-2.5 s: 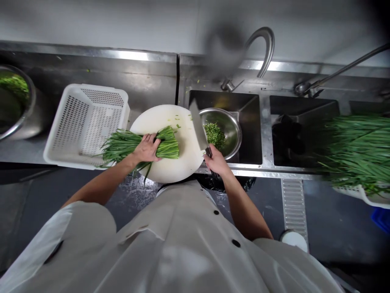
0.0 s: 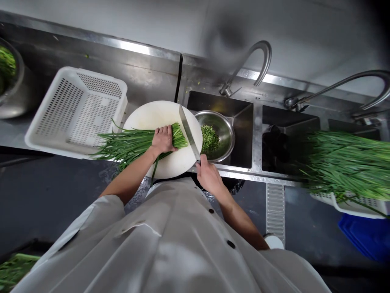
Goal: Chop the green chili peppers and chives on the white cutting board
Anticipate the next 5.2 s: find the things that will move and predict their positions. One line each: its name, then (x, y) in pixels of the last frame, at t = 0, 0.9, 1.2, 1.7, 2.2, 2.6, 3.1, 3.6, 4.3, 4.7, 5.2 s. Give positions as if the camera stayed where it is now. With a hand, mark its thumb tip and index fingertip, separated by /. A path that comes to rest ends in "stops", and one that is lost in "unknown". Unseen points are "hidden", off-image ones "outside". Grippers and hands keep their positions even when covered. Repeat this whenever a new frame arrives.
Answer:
steel cleaver with black handle: (190, 134) (180, 125) (182, 138) (178, 126) (180, 128) (185, 135) (179, 135) (178, 129) (176, 125) (171, 133) (172, 136)
bunch of green chives: (144, 144) (140, 145) (140, 145) (139, 147) (138, 142) (140, 142) (138, 145) stops
left hand: (178, 149)/(170, 125) (176, 153)/(169, 125) (173, 152)/(167, 127) (177, 157)/(170, 131) (173, 150)/(165, 124) (171, 151)/(164, 123) (173, 149)/(165, 128) (171, 149)/(164, 128) (170, 153)/(161, 126) (169, 153)/(161, 129) (168, 151)/(159, 129)
right hand: (198, 165)/(197, 160) (188, 150)/(190, 146) (191, 162)/(193, 158) (186, 148)/(188, 146) (188, 152)/(190, 148) (195, 161)/(196, 157) (187, 157)/(188, 155) (188, 155)/(190, 151) (184, 150)/(187, 145) (180, 154)/(182, 151) (184, 160)/(187, 155)

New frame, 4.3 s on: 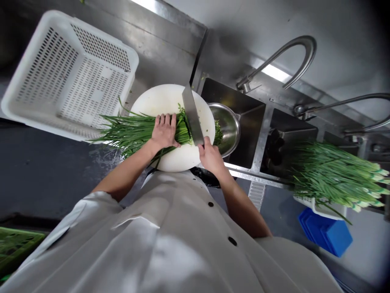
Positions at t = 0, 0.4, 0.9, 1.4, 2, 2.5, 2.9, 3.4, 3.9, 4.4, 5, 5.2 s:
steel cleaver with black handle: (193, 117) (187, 124) (190, 129) (183, 118) (177, 119) (183, 134) (179, 119) (174, 126) (178, 135) (162, 125) (187, 125) (182, 125)
bunch of green chives: (145, 133) (143, 134) (143, 134) (141, 135) (141, 136) (141, 138) (141, 138) (141, 138) (141, 139) (134, 145) (153, 137) (153, 137)
left hand: (180, 146)/(174, 114) (178, 145)/(173, 117) (178, 143)/(171, 118) (177, 145)/(169, 115) (173, 147)/(167, 119) (172, 150)/(165, 121) (172, 149)/(164, 119) (170, 151)/(162, 122) (170, 147)/(160, 121) (162, 149)/(157, 128) (178, 146)/(170, 119) (173, 149)/(165, 120)
right hand: (199, 146)/(201, 140) (193, 149)/(194, 146) (202, 157)/(203, 152) (190, 145)/(193, 140) (186, 145)/(188, 141) (194, 160)/(195, 156) (188, 146)/(190, 141) (183, 152)/(185, 148) (189, 162)/(191, 158) (173, 154)/(173, 151) (196, 148)/(197, 143) (190, 153)/(191, 148)

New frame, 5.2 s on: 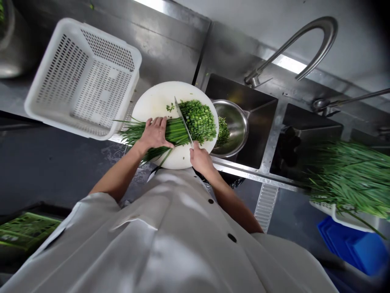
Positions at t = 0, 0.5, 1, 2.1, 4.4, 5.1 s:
steel cleaver with black handle: (183, 122) (192, 126) (185, 127) (185, 129) (192, 132) (172, 130)
left hand: (175, 147)/(168, 118) (178, 143)/(168, 122) (179, 142)/(169, 124) (178, 145)/(168, 122) (158, 128)/(160, 126) (170, 145)/(162, 127)
right hand: (191, 151)/(193, 146) (200, 158)/(201, 153) (192, 152)/(192, 150) (195, 159)/(197, 153) (195, 165)/(196, 162) (181, 154)/(183, 152)

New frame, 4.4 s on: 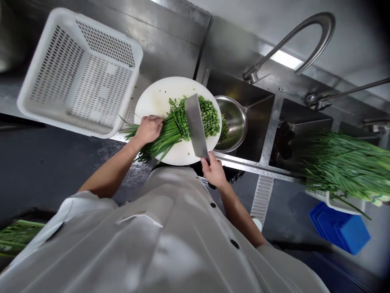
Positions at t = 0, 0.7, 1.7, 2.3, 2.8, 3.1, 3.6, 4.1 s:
steel cleaver with black handle: (197, 127) (178, 125) (178, 122) (177, 126) (172, 119) (172, 132) (173, 135) (172, 118)
bunch of green chives: (157, 137) (153, 136) (153, 136) (153, 137) (151, 139) (150, 140) (149, 141) (153, 137)
left hand: (162, 123)/(163, 122) (174, 141)/(165, 123) (174, 144)/(160, 122) (173, 145)/(158, 123) (172, 144)/(157, 124) (171, 144)/(159, 126) (169, 146)/(155, 128) (171, 139)/(162, 124)
right hand: (202, 160)/(202, 157) (188, 149)/(189, 147) (192, 153)/(194, 148) (191, 153)/(193, 148) (185, 146)/(186, 142) (185, 153)/(186, 150) (187, 157)/(188, 153) (185, 140)/(186, 136)

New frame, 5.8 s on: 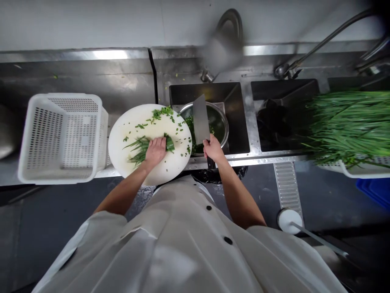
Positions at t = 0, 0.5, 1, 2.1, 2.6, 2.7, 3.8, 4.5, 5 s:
steel cleaver with black handle: (202, 122) (120, 138) (143, 130) (163, 166) (211, 119) (211, 121) (165, 148) (164, 154) (160, 145)
bunch of green chives: (151, 148) (133, 177) (135, 168) (123, 177) (137, 162) (142, 158) stops
left hand: (165, 150)/(164, 139) (147, 175)/(147, 165) (144, 170)/(148, 160) (131, 178)/(131, 167) (149, 159)/(144, 150) (155, 154)/(149, 144) (157, 151)/(149, 140) (155, 149)/(158, 147) (154, 149)/(157, 148)
right hand: (203, 141)/(201, 140) (138, 150)/(137, 148) (156, 144)/(156, 143) (183, 177)/(182, 177) (217, 133)/(217, 133) (216, 136)/(215, 138) (179, 170)/(180, 164) (181, 178)/(183, 175) (175, 169)/(178, 166)

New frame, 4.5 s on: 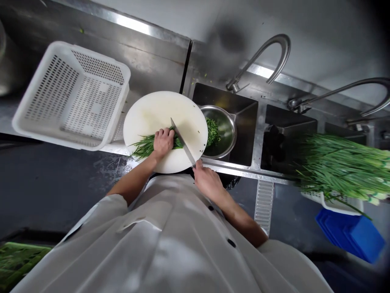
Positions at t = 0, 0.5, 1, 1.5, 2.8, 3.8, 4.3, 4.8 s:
steel cleaver with black handle: (183, 143) (181, 134) (179, 130) (175, 132) (167, 133) (166, 143) (161, 146) (155, 142)
bunch of green chives: (157, 144) (156, 143) (155, 144) (153, 145) (150, 147) (149, 150) (147, 151) (145, 154)
left hand: (171, 137)/(173, 135) (170, 136)/(171, 136) (166, 137)/(168, 135) (166, 137)/(167, 136) (161, 140)/(164, 137) (157, 144)/(160, 142) (155, 146)/(158, 145) (151, 149)/(154, 147)
right hand: (196, 171)/(196, 168) (191, 161)/(192, 158) (188, 157)/(190, 155) (185, 158)/(187, 155) (178, 158)/(180, 153) (175, 165)/(177, 160) (171, 167)/(172, 163) (168, 166)/(169, 161)

